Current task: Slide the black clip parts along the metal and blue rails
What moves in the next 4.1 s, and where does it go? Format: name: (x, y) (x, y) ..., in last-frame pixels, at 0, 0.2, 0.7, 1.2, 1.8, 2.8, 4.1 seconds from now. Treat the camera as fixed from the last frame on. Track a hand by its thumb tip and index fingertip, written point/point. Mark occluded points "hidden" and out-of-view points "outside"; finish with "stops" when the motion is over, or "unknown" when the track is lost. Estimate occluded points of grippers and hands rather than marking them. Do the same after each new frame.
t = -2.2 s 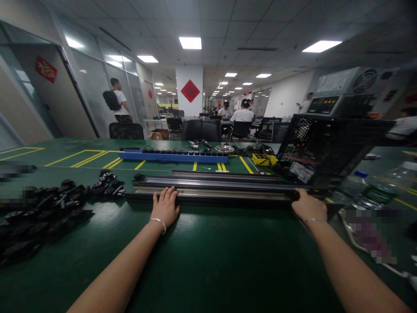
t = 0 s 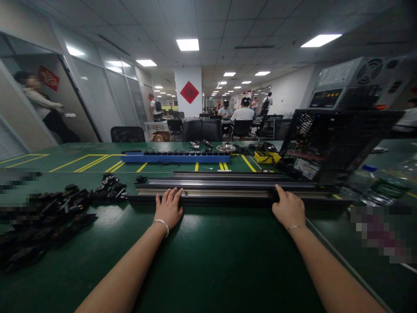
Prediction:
black plastic clip: (274, 194) (274, 194) (267, 194) (256, 195) (247, 195) (234, 195) (225, 191)
right hand: (278, 203)/(278, 186) (277, 202)/(276, 186) (271, 203)/(269, 186) (263, 204)/(258, 188) (255, 205)/(248, 189) (243, 206)/(236, 190) (242, 210)/(230, 192)

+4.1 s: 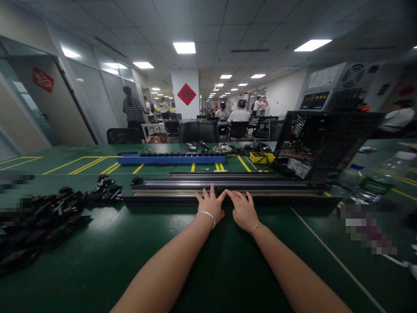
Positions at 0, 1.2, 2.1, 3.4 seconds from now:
black plastic clip: (220, 190) (204, 190) (191, 190) (165, 191)
left hand: (223, 214)/(225, 190) (207, 212)/(209, 191) (193, 211)/(195, 191) (165, 210)/(171, 191)
right hand: (237, 209)/(225, 192) (240, 208)/(232, 191) (244, 208)/(236, 190) (243, 206)/(236, 190)

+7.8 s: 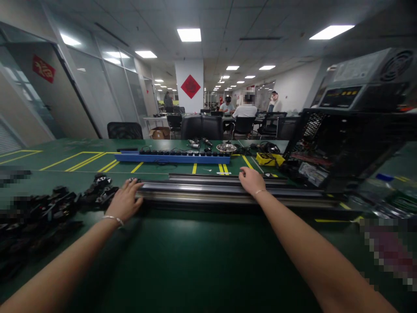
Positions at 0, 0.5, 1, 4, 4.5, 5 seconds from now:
long blue rail with clips: (174, 157) (174, 157) (180, 155) (247, 230) (248, 229) (258, 229)
left hand: (142, 197)/(142, 185) (185, 236)/(192, 218) (185, 232)/(192, 218) (164, 232)/(169, 227) (170, 229)/(173, 227) (181, 226)/(184, 221)
right hand: (241, 173)/(239, 170) (225, 163)/(231, 161) (228, 160)/(229, 164) unknown

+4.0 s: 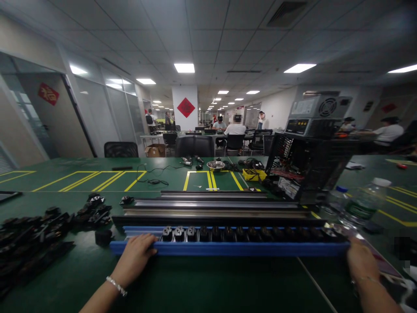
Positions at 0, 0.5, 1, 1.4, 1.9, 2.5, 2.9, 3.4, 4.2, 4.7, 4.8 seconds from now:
black clip with metal plate: (167, 234) (167, 234) (167, 234) (165, 231) (167, 230) (159, 231) (159, 232) (157, 233) stops
left hand: (152, 249)/(157, 244) (158, 246)/(161, 244) (169, 242)/(172, 238) (179, 230)/(174, 220) (181, 228)/(178, 219) (172, 227)/(169, 220) (173, 227)/(170, 221) (172, 227)/(169, 221) stops

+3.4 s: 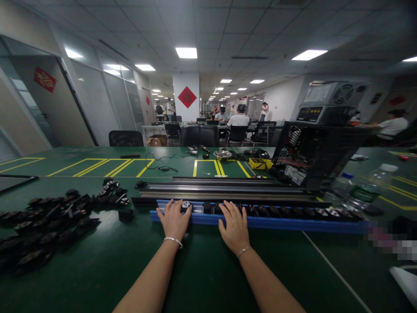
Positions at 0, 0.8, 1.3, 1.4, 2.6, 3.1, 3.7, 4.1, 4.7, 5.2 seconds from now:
black clip with metal plate: (186, 206) (183, 206) (183, 206) (183, 207) (177, 207) (170, 208) (162, 209) (154, 208) (148, 207) (141, 207)
left hand: (188, 207)/(185, 202) (187, 207)/(183, 202) (186, 208)/(183, 203) (185, 207)/(182, 202) (182, 206)/(176, 202) (174, 207)/(166, 201) (168, 207)/(162, 201) (161, 206)/(155, 201) (155, 206)/(149, 200) (148, 206)/(143, 203)

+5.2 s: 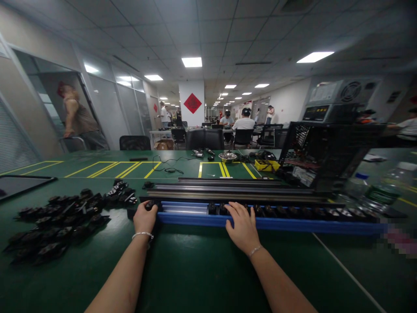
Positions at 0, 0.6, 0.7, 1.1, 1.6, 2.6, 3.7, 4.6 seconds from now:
black clip with metal plate: (149, 205) (131, 205) (128, 205) (131, 201) (131, 206) stops
left hand: (155, 205)/(151, 202) (138, 205)/(133, 204) (135, 206)/(130, 205) (136, 203)/(127, 200) (186, 206)/(185, 196) (215, 209)/(213, 202) (216, 210)/(214, 202) (207, 208)/(205, 199)
right hand: (231, 220)/(225, 207) (231, 220)/(225, 207) (231, 220)/(225, 207) (230, 221)/(225, 207) (230, 220)/(225, 207) (203, 245)/(201, 249) (200, 258)/(194, 255) (233, 223)/(227, 204)

